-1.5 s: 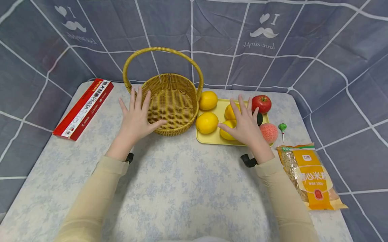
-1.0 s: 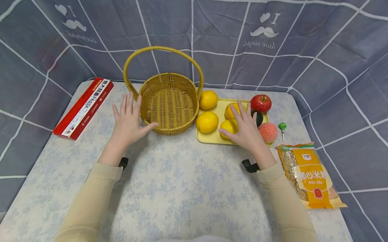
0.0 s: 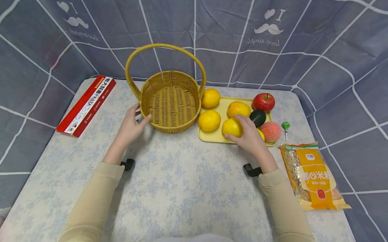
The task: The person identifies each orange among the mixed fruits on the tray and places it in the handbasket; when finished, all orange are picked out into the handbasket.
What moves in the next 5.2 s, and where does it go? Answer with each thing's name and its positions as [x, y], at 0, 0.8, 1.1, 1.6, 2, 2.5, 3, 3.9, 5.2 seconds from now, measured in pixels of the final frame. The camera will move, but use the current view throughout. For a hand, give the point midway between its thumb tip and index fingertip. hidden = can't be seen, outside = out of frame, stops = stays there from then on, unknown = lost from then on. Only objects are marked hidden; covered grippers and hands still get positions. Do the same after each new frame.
yellow-orange citrus fruit (orange): [232, 128] [232, 129] [232, 129] [223, 115] [195, 106] [168, 103] [159, 103] [160, 101] [161, 92]
right hand: [228, 126] [231, 130] [230, 129] [221, 114] [193, 104] [166, 100] [156, 101] [159, 99] [212, 114]

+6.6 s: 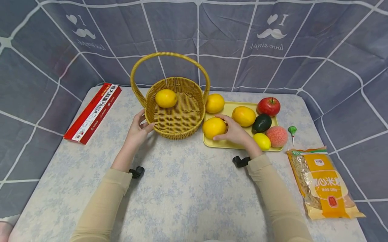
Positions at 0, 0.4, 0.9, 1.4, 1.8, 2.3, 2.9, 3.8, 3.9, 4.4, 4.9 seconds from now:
yellow-orange citrus fruit (orange): [214, 128] [214, 129] [215, 129] [202, 114] [175, 110] [163, 114] [162, 117] stops
right hand: [212, 126] [213, 127] [213, 127] [198, 112] [173, 108] [161, 111] [160, 114] [168, 112] [170, 111] [197, 112] [229, 110]

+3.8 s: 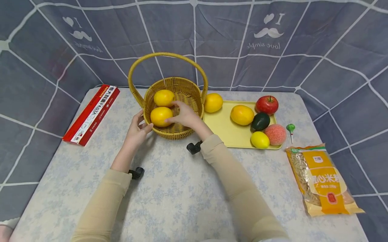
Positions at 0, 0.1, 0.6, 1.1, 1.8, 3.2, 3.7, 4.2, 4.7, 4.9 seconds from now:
yellow-orange citrus fruit (orange): [242, 115] [242, 115] [242, 115] [242, 115] [242, 115] [240, 115] [239, 112] [230, 111] [203, 108] [192, 107]
right hand: [166, 111] [168, 110] [195, 111] [227, 109] [246, 107] [238, 113] [238, 111] [230, 108] [202, 105] [191, 105]

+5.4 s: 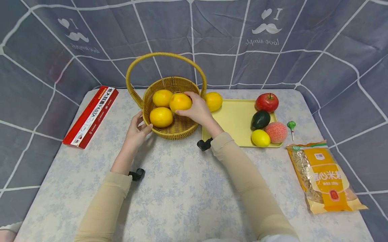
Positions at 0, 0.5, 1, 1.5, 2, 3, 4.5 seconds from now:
right hand: [178, 101] [177, 103] [176, 104] [177, 104] [183, 107] [217, 103] [211, 97]

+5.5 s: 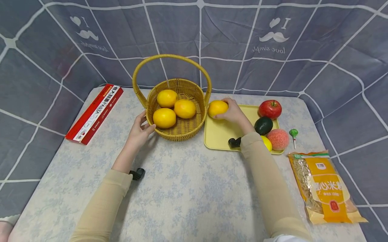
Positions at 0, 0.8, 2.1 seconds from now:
yellow-orange citrus fruit (orange): [218, 109] [220, 110] [185, 119]
right hand: [216, 109] [218, 108] [182, 117]

